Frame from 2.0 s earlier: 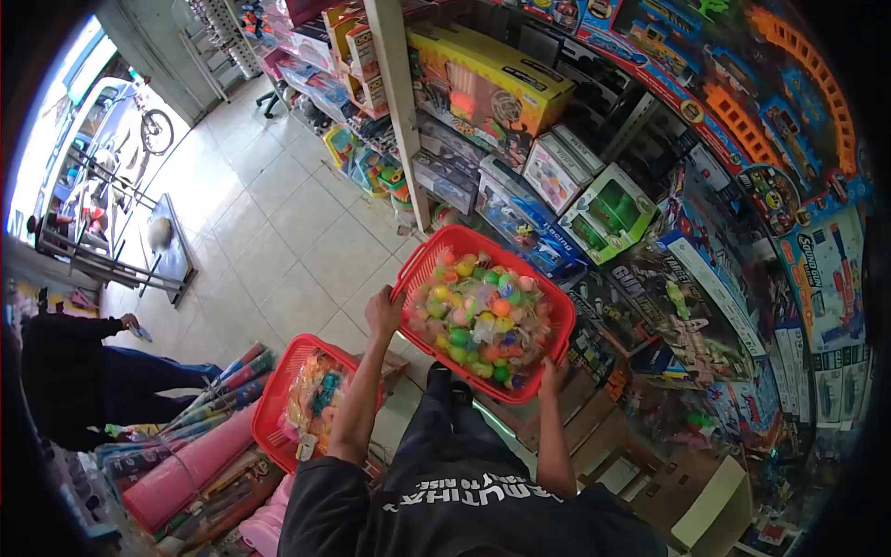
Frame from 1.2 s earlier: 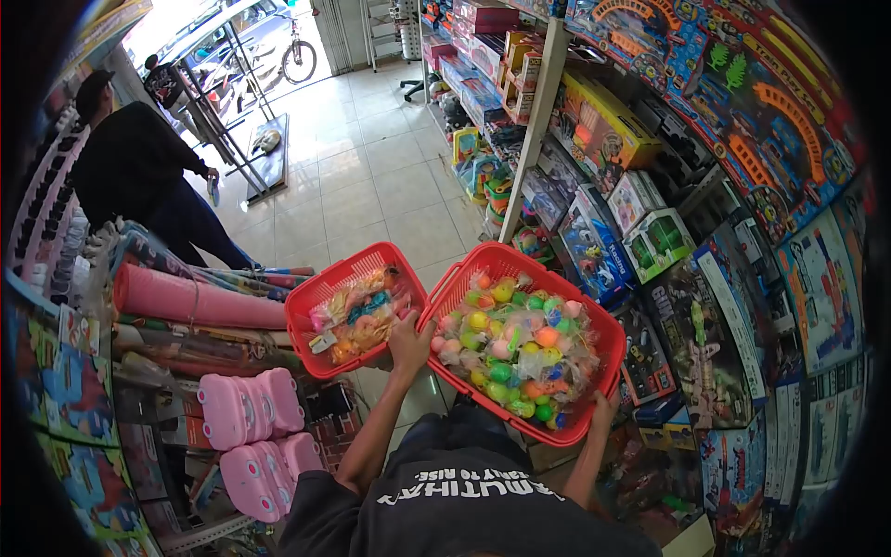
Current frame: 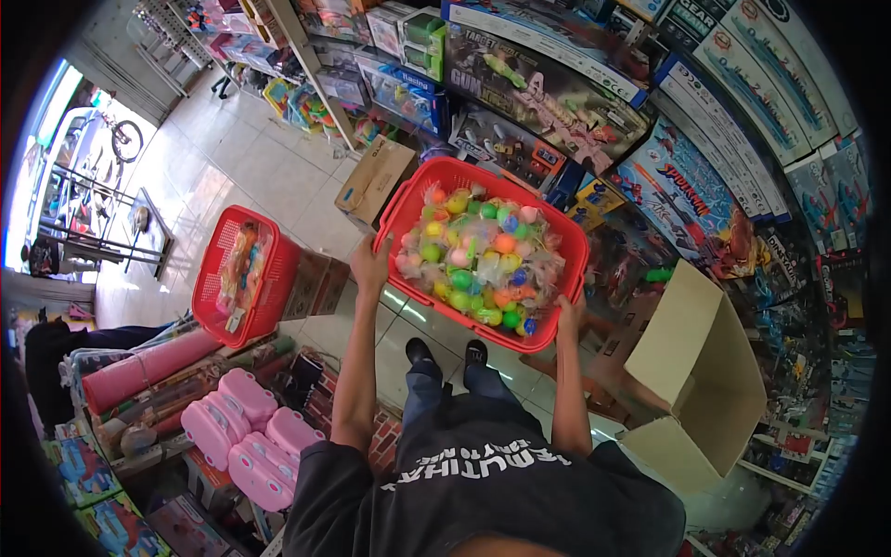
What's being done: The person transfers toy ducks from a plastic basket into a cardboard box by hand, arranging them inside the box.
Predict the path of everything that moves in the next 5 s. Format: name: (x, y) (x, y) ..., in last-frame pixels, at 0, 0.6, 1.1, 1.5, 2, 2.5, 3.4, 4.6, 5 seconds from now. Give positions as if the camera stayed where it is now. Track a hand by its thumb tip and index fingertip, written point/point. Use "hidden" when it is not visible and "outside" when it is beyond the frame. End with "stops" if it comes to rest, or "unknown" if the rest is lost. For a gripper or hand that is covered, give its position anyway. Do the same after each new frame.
bagged teal and green toy duck: hidden (476, 283) (468, 283) (446, 294) (424, 358) (430, 395) (451, 308) (408, 288) (408, 271)
bagged lime green toy duck: hidden hidden hidden (478, 322) (478, 322) (478, 322) (460, 325) (395, 302) (406, 296)
bagged pink toy duck: hidden hidden hidden hidden hidden hidden (461, 264) (468, 257) (468, 236)
left hand: (390, 233)/(379, 239) (456, 279)/(442, 256) (472, 297)/(461, 267) (454, 298)/(434, 287) (437, 362)/(422, 349) (435, 391)/(423, 376) (451, 300)/(438, 286) (381, 280)/(401, 259) (388, 276)/(403, 254)
right hand: (559, 296)/(569, 277) (545, 277)/(552, 260) (486, 303)/(479, 273) (489, 305)/(484, 282) (470, 309)/(455, 285) (495, 311)/(504, 289) (481, 328)/(470, 309) (476, 279)/(476, 251) (474, 259)/(485, 228)

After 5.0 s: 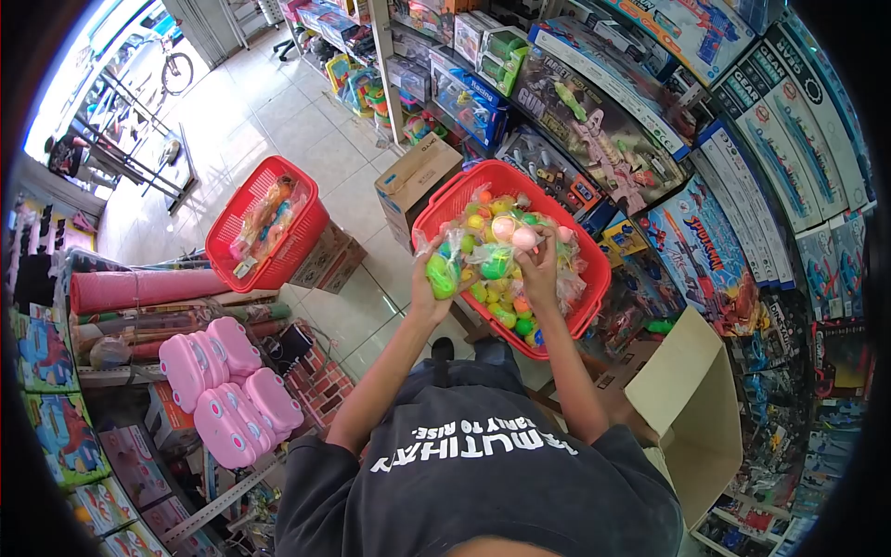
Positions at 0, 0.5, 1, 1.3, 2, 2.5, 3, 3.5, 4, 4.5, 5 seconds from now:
bagged teal and green toy duck: (448, 252) (446, 262) (451, 253) (452, 256) (454, 261) (439, 276) hidden hidden hidden hidden (637, 541)
bagged green toy duck: (493, 262) (450, 283) (448, 280) (447, 288) (432, 290) (422, 303) (426, 385) (429, 505) outside outside (629, 547)
bagged pink toy duck: (514, 233) (460, 243) (484, 244) (460, 256) (432, 263) (413, 278) (415, 365) (407, 504) outside outside (620, 552)
bagged yellow and blue toy duck: hidden hidden hidden hidden (483, 228) (483, 241) (440, 362) (420, 514) outside outside (682, 538)
left hand: (429, 250)/(447, 236) (437, 261)/(454, 251) (447, 264)/(448, 244) (442, 266)/(453, 252) (424, 256)/(444, 246) (401, 274)/(420, 257) (400, 376)/(411, 343) (399, 522)/(396, 483) outside/(460, 553) outside/(571, 546) outside/(621, 543)
right hand: (514, 254)/(529, 230) (471, 267)/(463, 246) (484, 263)/(502, 228) (460, 277)/(468, 248) (473, 254)/(478, 220) (480, 252)/(485, 220) (449, 367)/(437, 336) (425, 516)/(395, 480) outside/(489, 547) outside/(600, 549) (685, 535)/(680, 524)

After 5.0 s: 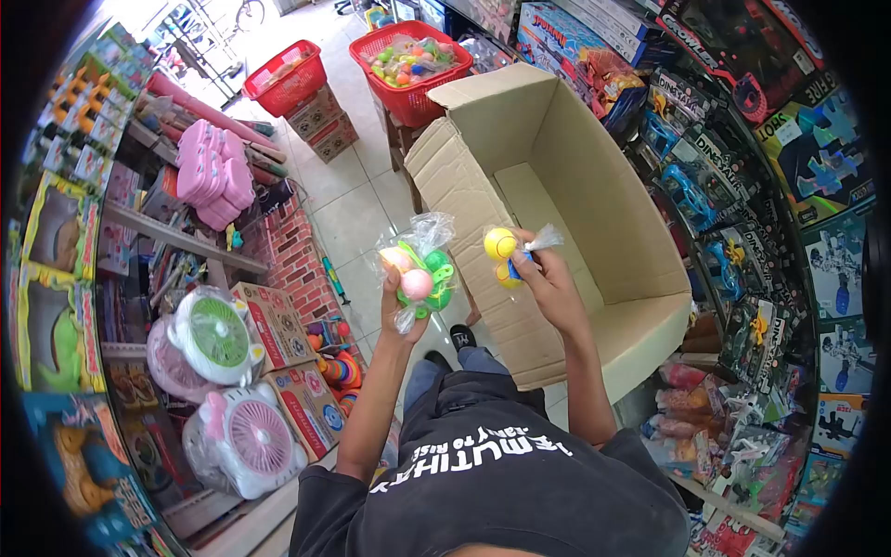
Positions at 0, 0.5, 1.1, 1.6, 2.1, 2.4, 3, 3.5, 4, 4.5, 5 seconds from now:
bagged teal and green toy duck: (437, 262) (479, 342) (559, 292) (547, 293) (566, 280) (551, 280) (521, 280) (519, 266) (531, 266) (546, 259) (557, 277)
bagged lime green toy duck: hidden hidden hidden hidden hidden hidden (537, 325) (511, 306) (522, 304) (534, 295) (554, 298)
bagged green toy duck: (433, 292) (480, 392) (581, 334) (571, 330) (597, 318) (613, 319) (564, 318) (563, 306) (575, 304) (592, 291) (603, 268)
bagged pink toy duck: (408, 274) (457, 371) (555, 317) (547, 317) (574, 302) (606, 284) (567, 275) (531, 310) (536, 327) (558, 324) (558, 324)
bagged yellow and blue toy duck: (507, 255) (575, 318) (574, 297) (542, 326) (562, 336) stops
left hand: (386, 272)/(410, 251) (433, 358)/(458, 325) (526, 313)/(529, 281) (520, 321)/(513, 296) (550, 303)/(531, 278) (566, 286)/(548, 266) (523, 310)/(512, 270) (524, 296)/(508, 261) (536, 289)/(518, 256) (553, 281)/(534, 254) (562, 275)/(541, 256)
right hand: (516, 255)/(508, 237) (582, 318)/(579, 291) (578, 299)/(563, 283) (546, 326)/(532, 324) (575, 247)/(560, 251) (594, 297)/(578, 254) (569, 273)/(560, 261) (535, 310)/(524, 302) (549, 329)/(525, 326) (552, 239)/(537, 227) (585, 258)/(557, 244)

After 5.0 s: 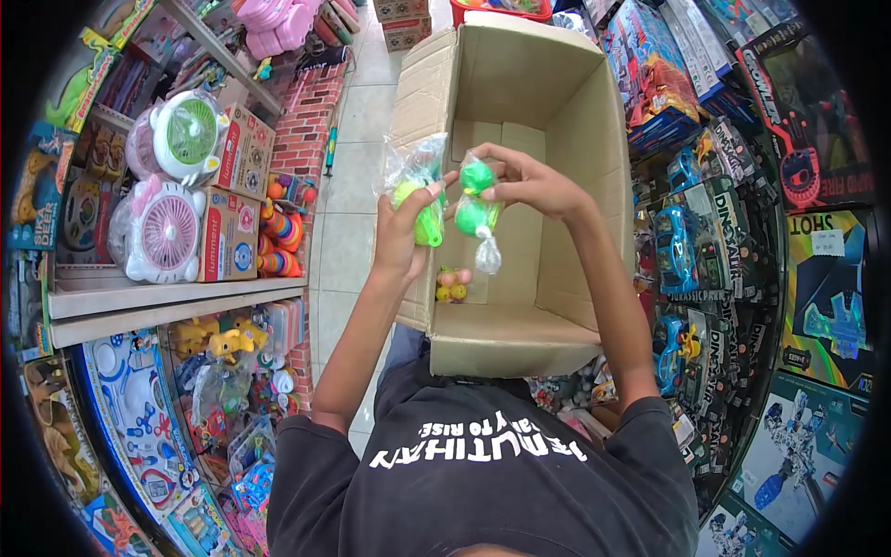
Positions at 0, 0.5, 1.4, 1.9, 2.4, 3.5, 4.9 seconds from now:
bagged teal and green toy duck: (436, 192) (426, 183) (429, 177) (472, 172) (509, 128) (457, 248) (456, 246)
bagged lime green toy duck: (420, 212) (407, 213) (407, 210) (444, 201) (443, 203) (425, 194) (446, 166)
bagged green toy duck: (476, 199) (465, 242) (454, 261) stops
left hand: (437, 189)/(437, 166) (417, 184)/(422, 162) (418, 182)/(426, 159) (452, 174)/(465, 157) (451, 169)/(456, 136) (427, 164)/(432, 144) (418, 129)/(450, 121)
right hand: (485, 196)/(468, 168) (470, 253)/(455, 240) (474, 242)/(463, 233) (494, 167)/(464, 147) (515, 130)/(504, 113) (471, 251)/(465, 236) (458, 178)/(456, 156)

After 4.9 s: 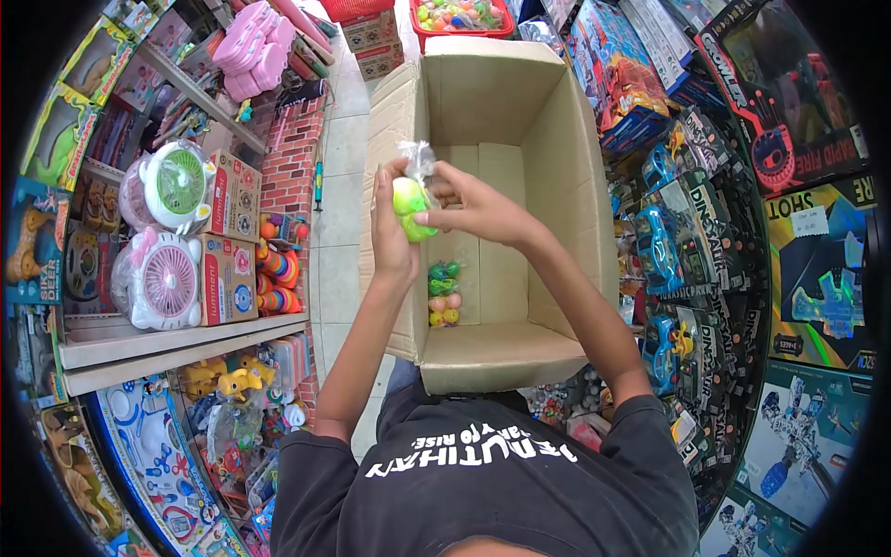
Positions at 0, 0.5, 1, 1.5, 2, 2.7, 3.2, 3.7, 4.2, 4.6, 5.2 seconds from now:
bagged lime green toy duck: (412, 206) (465, 230) (443, 257) (438, 258) (442, 259) hidden hidden hidden hidden hidden hidden
left hand: (381, 176)/(411, 162) (392, 186)/(404, 168) (423, 194)/(414, 172) (425, 197)/(417, 174) (405, 211)/(404, 190) (338, 354)/(341, 350) (315, 384)/(317, 383) (311, 369)/(313, 369) (283, 270)/(287, 275) (287, 191)/(291, 196) (325, 64)/(329, 69)
right hand: (424, 216)/(422, 193) (464, 234)/(463, 222) (451, 267)/(446, 250) (447, 263)/(442, 249) (457, 251)/(449, 231) (337, 433)/(328, 407) (344, 367)/(348, 364) (351, 334)/(359, 332) (331, 236)/(338, 238) (350, 200)/(353, 206) (368, 66)/(370, 68)

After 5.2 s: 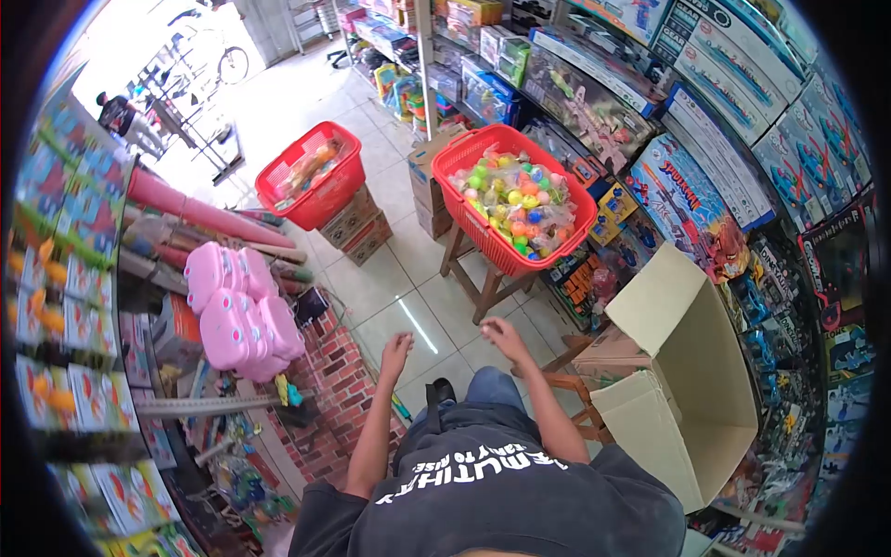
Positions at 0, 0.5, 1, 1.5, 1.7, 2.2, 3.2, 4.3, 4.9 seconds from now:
bagged yellow toy duck: hidden (501, 199) (514, 190) (492, 161) (466, 161) (433, 173) (441, 172) (423, 171) (448, 169)
bagged lime green toy duck: hidden hidden hidden (479, 156) (479, 156) (475, 175) (460, 152) (432, 165) (468, 160)
bagged pink toy duck: hidden hidden hidden hidden hidden hidden hidden (477, 177) (452, 164)
left hand: (408, 336)/(411, 335) (489, 200)/(488, 191) (512, 210)/(511, 192) (489, 169)/(493, 167) (468, 171)/(468, 164) (427, 162)/(433, 165) (430, 160)/(439, 162) (430, 166)/(425, 160) (435, 156)/(452, 156)
right hand: (485, 328)/(482, 324) (525, 211)/(529, 194) (530, 205)/(534, 193) (499, 184)/(502, 181) (475, 181)/(476, 181) (477, 187)/(477, 170) (466, 157)/(470, 155) (476, 170)/(479, 162) (459, 169)/(461, 160)

